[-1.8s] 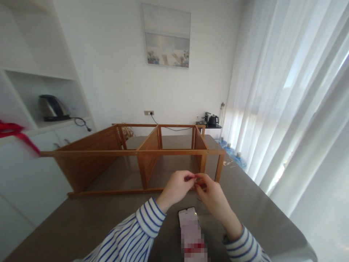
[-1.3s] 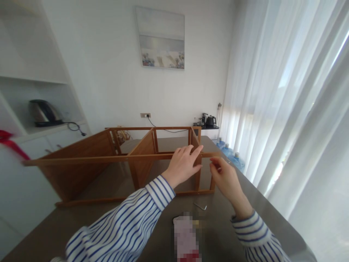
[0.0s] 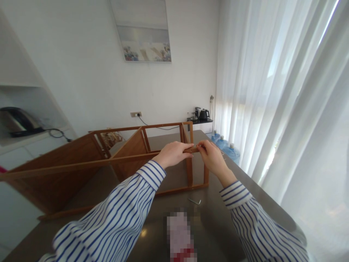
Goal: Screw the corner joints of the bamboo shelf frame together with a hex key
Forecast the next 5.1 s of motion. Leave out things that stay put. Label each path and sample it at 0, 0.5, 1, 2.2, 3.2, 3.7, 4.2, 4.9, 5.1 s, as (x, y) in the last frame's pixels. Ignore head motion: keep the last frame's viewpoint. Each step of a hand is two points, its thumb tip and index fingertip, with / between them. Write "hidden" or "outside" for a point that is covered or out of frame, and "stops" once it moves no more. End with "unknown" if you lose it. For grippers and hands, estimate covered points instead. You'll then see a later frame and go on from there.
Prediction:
right hand: (200, 148)/(198, 147) (205, 155)/(201, 151) (199, 156)/(194, 152) (196, 153)/(193, 151) (196, 154)/(194, 152) (195, 154)/(194, 153) (195, 157)/(195, 152) (193, 155)/(194, 154) (200, 162)/(200, 159)

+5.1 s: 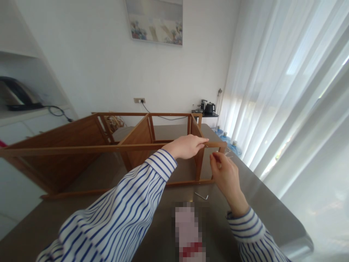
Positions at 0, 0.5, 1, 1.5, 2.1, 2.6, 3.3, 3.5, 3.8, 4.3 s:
silver L-shaped hex key: (202, 196) (200, 196) (205, 188) (210, 177) (211, 151) (210, 150) (206, 152) stops
right hand: (214, 158)/(212, 155) (204, 198)/(206, 199) (210, 199)/(211, 200) (216, 181)/(216, 184) (216, 160)/(216, 160) (217, 160)/(216, 163) (207, 155)/(208, 154) (208, 155)/(207, 156) (208, 159)/(205, 152) (211, 158)/(209, 154)

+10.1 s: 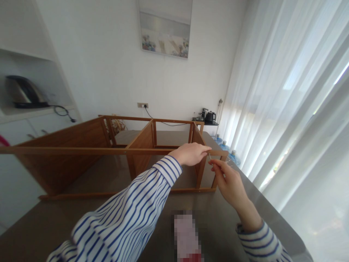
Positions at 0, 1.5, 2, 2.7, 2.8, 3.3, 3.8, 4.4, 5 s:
right hand: (216, 168)/(211, 162) (213, 167)/(208, 163) (215, 165)/(211, 157) (213, 168)/(211, 162) (212, 168)/(210, 161) (209, 167)/(209, 163) (210, 170)/(209, 162) (218, 162)/(214, 160) (214, 170)/(211, 162)

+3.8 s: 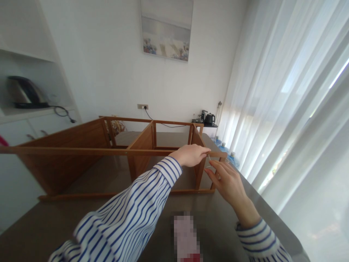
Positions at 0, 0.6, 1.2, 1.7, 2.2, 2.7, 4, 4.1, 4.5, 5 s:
right hand: (209, 171)/(209, 163) (217, 163)/(213, 161) (214, 171)/(210, 163) (211, 166)/(208, 160) (210, 169)/(207, 161) (210, 167)/(208, 165) (215, 166)/(218, 166) (214, 167)/(218, 169) (214, 167)/(215, 170) (217, 167)/(213, 167)

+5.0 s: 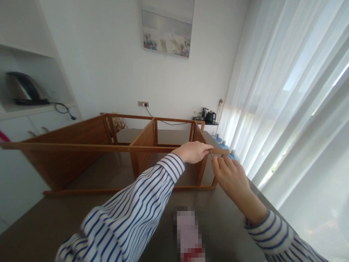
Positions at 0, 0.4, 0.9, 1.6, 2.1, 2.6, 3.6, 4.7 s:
silver L-shaped hex key: (212, 155) (212, 155) (212, 155) (212, 154) (211, 155) (212, 155) (215, 177) (203, 198)
left hand: (211, 152)/(213, 148) (211, 152)/(213, 148) (211, 152)/(213, 148) (210, 152)/(213, 148) (210, 152)/(212, 148) (210, 152)/(213, 148) (211, 152)/(213, 148) (163, 221)/(170, 204)
right hand: (219, 164)/(215, 164) (219, 163)/(216, 167) (218, 163)/(216, 167) (216, 162)/(216, 167) (215, 162)/(217, 168) (216, 162)/(217, 168) (217, 181)/(215, 182) (208, 207)/(202, 205)

